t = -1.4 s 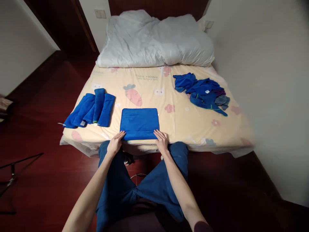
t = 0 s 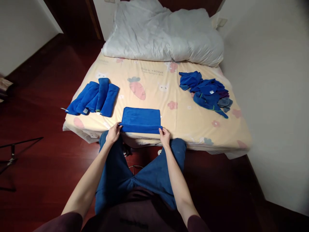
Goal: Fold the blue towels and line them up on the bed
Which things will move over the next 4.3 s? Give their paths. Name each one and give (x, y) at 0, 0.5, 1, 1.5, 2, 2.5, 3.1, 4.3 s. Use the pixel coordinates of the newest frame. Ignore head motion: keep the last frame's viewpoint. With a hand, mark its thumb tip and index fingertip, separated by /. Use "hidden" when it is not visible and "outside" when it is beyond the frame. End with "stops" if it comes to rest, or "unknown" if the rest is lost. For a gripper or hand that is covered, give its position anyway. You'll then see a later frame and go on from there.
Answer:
left hand: (122, 126)/(122, 123) (122, 125)/(121, 122) (123, 125)/(121, 125) (122, 125)/(121, 125) (121, 126)/(120, 123) (127, 132)/(129, 122) (122, 132)/(129, 124) (122, 126)/(122, 123)
right hand: (160, 129)/(160, 132) (160, 128)/(160, 129) (160, 128)/(162, 127) (160, 128)/(163, 129) (170, 129)/(170, 128) (156, 133)/(155, 126) (161, 134)/(155, 128) (161, 128)/(160, 129)

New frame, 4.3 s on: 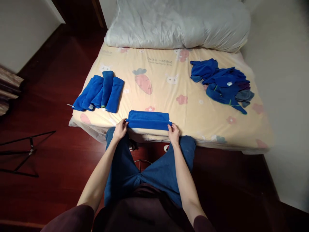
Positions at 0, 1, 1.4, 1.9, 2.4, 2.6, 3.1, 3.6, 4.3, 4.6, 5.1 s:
left hand: (128, 122)/(128, 119) (129, 122)/(128, 119) (133, 128)/(134, 118) (129, 126)/(136, 118) (126, 130)/(135, 124) (126, 127)/(132, 122) (127, 121)/(128, 118) (132, 122)/(131, 121) (139, 120)/(138, 114) (150, 124)/(150, 116) (142, 132)/(139, 131)
right hand: (169, 125)/(168, 126) (168, 125)/(170, 123) (167, 129)/(167, 121) (168, 129)/(163, 121) (172, 134)/(164, 127) (171, 130)/(168, 126) (171, 127)/(172, 129) (171, 126)/(171, 128) (168, 125)/(169, 118) (157, 128)/(157, 118) (161, 127)/(160, 117)

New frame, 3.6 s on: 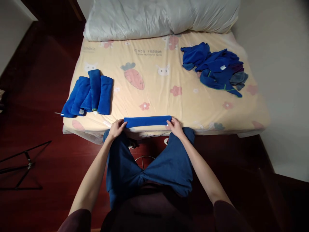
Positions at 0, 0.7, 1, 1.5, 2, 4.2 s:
blue towel: (147, 121) (149, 120) (148, 119) (145, 119) (146, 119) (113, 92)
left hand: (127, 122)/(126, 121) (133, 120)/(132, 113) (146, 122)/(145, 114) (138, 132)/(135, 130) (139, 116)/(137, 119) (112, 95)/(106, 95)
right hand: (168, 121)/(168, 123) (165, 120)/(165, 112) (153, 125)/(152, 115) (158, 123)/(155, 113) (156, 124)/(154, 115) (106, 104)/(108, 102)

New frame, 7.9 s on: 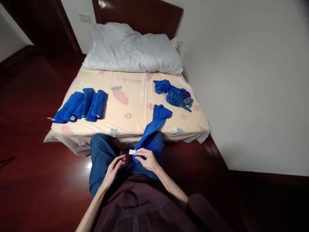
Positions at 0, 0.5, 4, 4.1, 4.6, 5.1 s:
blue towel: (154, 126) (135, 136) (133, 134) (137, 123) (143, 125) (145, 137)
right hand: (136, 158)/(133, 156) (128, 174)/(127, 173) (199, 113)/(200, 111) (206, 108)/(207, 107) (208, 134)/(208, 134) (201, 121)/(202, 120)

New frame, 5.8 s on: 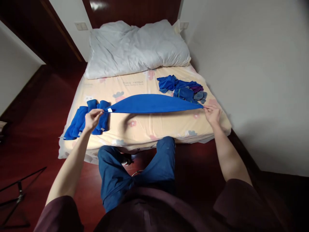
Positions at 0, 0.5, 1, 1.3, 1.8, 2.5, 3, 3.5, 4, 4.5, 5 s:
blue towel: (154, 104) (152, 119) (152, 122) stops
left hand: (103, 112)/(103, 112) (114, 133)/(114, 133) (114, 141)/(116, 141) (129, 125)/(129, 120) (144, 125)/(143, 119) (123, 129)/(119, 123) (123, 129)/(120, 124) (127, 116)/(123, 111) (124, 120)/(121, 115) stops
right hand: (204, 108)/(203, 106) (193, 130)/(191, 130) (193, 134)/(191, 132) (172, 119)/(171, 113) (147, 123)/(148, 118) (181, 120)/(184, 116) (181, 121)/(184, 117) (181, 122)/(184, 116) (180, 121)/(184, 116) (149, 114)/(150, 109) (173, 109)/(175, 105)

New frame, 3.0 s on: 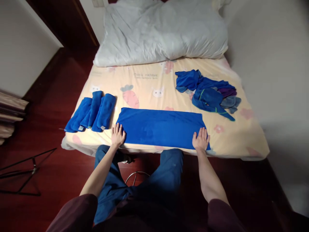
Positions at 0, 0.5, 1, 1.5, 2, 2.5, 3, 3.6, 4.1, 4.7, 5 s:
left hand: (124, 131)/(122, 125) (131, 116)/(128, 109) (127, 120)/(125, 114) (126, 120)/(124, 113) (127, 120)/(125, 113) (126, 122)/(124, 116) (124, 132)/(121, 124) (107, 173)/(101, 164) (109, 171)/(102, 162) stops
right hand: (196, 133)/(202, 127) (196, 133)/(201, 126) (196, 132)/(201, 127) (157, 117)/(160, 111) (188, 114)/(193, 109) (192, 123)/(197, 116) (202, 142)/(206, 135) (169, 170)/(179, 162) (159, 164)/(157, 158) (159, 151)/(158, 147) (159, 146)/(157, 146)

